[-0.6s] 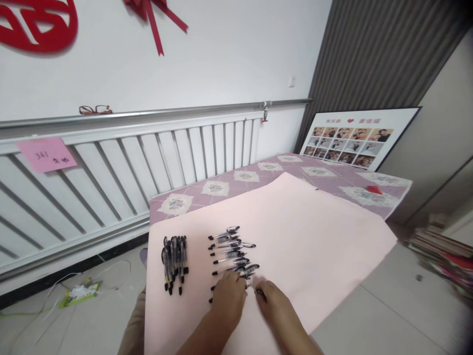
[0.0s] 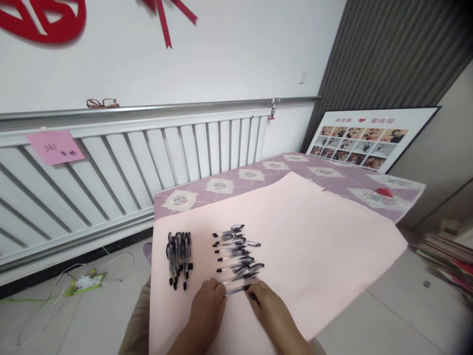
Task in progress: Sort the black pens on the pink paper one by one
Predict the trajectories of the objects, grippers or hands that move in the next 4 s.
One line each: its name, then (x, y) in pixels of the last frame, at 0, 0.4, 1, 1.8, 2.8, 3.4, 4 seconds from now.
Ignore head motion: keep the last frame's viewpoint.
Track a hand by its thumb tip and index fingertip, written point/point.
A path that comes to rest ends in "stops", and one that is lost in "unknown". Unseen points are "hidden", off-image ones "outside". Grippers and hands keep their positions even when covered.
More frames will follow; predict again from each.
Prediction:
clear and black pen cap: (253, 297) (250, 293) (269, 294) (264, 287) (259, 284) (249, 288) (252, 285)
left hand: (221, 295)/(225, 298) (224, 291)/(227, 294) (226, 307)/(233, 307) (238, 304)/(244, 300) (237, 305)/(244, 300) (197, 314)/(206, 310) (180, 302)/(185, 302)
right hand: (253, 296)/(247, 297) (247, 291)/(242, 288) (261, 288)/(256, 283) (260, 285)/(257, 282) (258, 282)/(257, 278) (239, 285)/(238, 285) (183, 271)/(184, 260)

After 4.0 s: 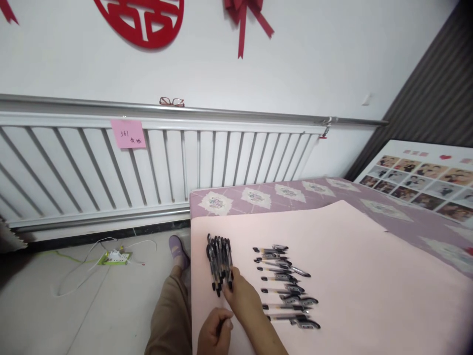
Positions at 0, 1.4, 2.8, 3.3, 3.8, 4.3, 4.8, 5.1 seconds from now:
black gel pen: (230, 271) (241, 320) outside outside outside outside stops
clear and black pen cap: hidden (245, 302) outside outside outside outside outside outside
left hand: (229, 318)/(232, 319) (245, 322)/(243, 324) outside outside outside outside stops
right hand: (228, 284)/(228, 271) (254, 340)/(250, 332) (274, 350)/outside outside (278, 351)/outside outside outside/(277, 354) outside

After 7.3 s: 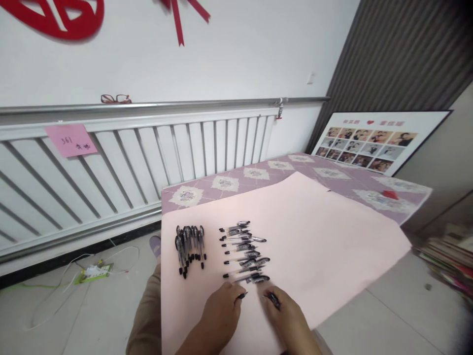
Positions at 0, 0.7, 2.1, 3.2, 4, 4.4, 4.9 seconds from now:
black gel pen: (236, 299) (237, 297) (245, 293) (236, 291) stops
clear and black pen cap: (273, 299) (271, 295) (285, 291) (265, 293) (263, 286) stops
left hand: (237, 300)/(247, 293) (252, 293)/(257, 289) (244, 295)/(247, 293) (212, 299)/(219, 298) (206, 297)/(212, 298) (202, 293)/(207, 294) (201, 289)/(205, 290)
right hand: (266, 296)/(263, 296) (273, 294)/(262, 289) (276, 287)/(273, 281) (269, 295)/(263, 292) (263, 288)/(262, 284) (239, 271)/(236, 269) (206, 245)/(204, 241)

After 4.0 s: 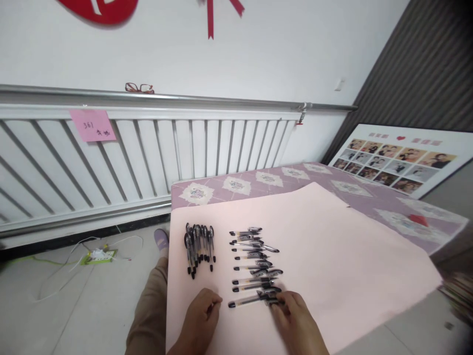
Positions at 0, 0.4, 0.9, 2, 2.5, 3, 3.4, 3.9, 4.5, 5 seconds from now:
black gel pen: hidden hidden (213, 247) (213, 288) (233, 317) (233, 322) (231, 327) stops
clear and black pen cap: hidden hidden hidden hidden (249, 305) (273, 308) (262, 321) (257, 325) stops
left hand: (216, 304)/(221, 306) (212, 299)/(216, 300) (211, 294)/(214, 296) (215, 297)/(217, 299) (231, 323)/(234, 323) (231, 328)/(237, 323) (228, 332)/(236, 330) (230, 331)/(233, 340) (227, 331)/(233, 332) (228, 329)/(234, 333)
right hand: (276, 303)/(273, 298) (252, 281)/(248, 279) (216, 247)/(214, 243) (215, 321)/(218, 318) (240, 308)/(241, 318) (264, 305)/(265, 298) (246, 308)/(248, 320) (240, 315)/(241, 328) (240, 317)/(241, 327) (242, 317)/(239, 322)

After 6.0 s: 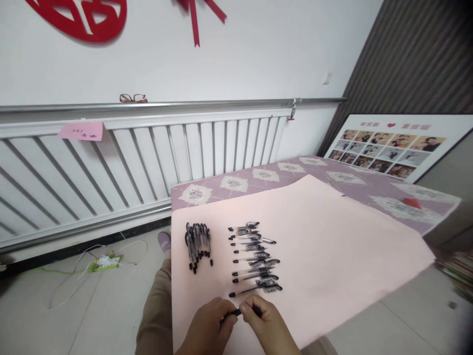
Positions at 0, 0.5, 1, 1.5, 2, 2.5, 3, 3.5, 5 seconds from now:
black gel pen: (231, 315) (234, 319) (237, 315) (243, 311) (248, 309) (254, 308) (253, 307) stops
clear and black pen cap: (257, 310) (263, 312) (273, 308) (278, 310) (285, 309) (292, 311) (292, 310) (288, 310) (280, 310)
left hand: (230, 317)/(236, 318) (229, 319)/(237, 328) (238, 319)/(247, 309) (248, 311)/(257, 312) (251, 308)/(258, 311) (259, 308)/(264, 311) (266, 304)/(271, 308) (265, 304)/(271, 307) (258, 304)/(264, 303)
right hand: (240, 303)/(246, 319) (247, 308)/(245, 311) (257, 302)/(253, 301) (263, 303)/(256, 302) (270, 301)/(264, 299) (278, 302)/(271, 299) (284, 305)/(278, 300) (284, 307)/(272, 299) (279, 307)/(269, 299)

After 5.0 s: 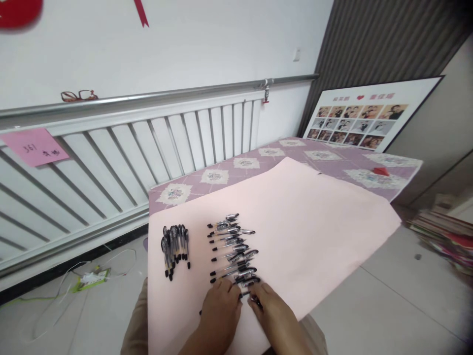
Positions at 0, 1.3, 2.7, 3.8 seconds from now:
clear and black pen cap: (256, 301) (273, 287) (249, 298) (246, 297)
left hand: (235, 300)/(241, 296) (219, 313)/(227, 310) (215, 315)/(223, 315) (211, 313)/(219, 314)
right hand: (255, 298)/(246, 292) (272, 288)/(264, 283) (253, 299)/(248, 296) (251, 299)/(247, 296)

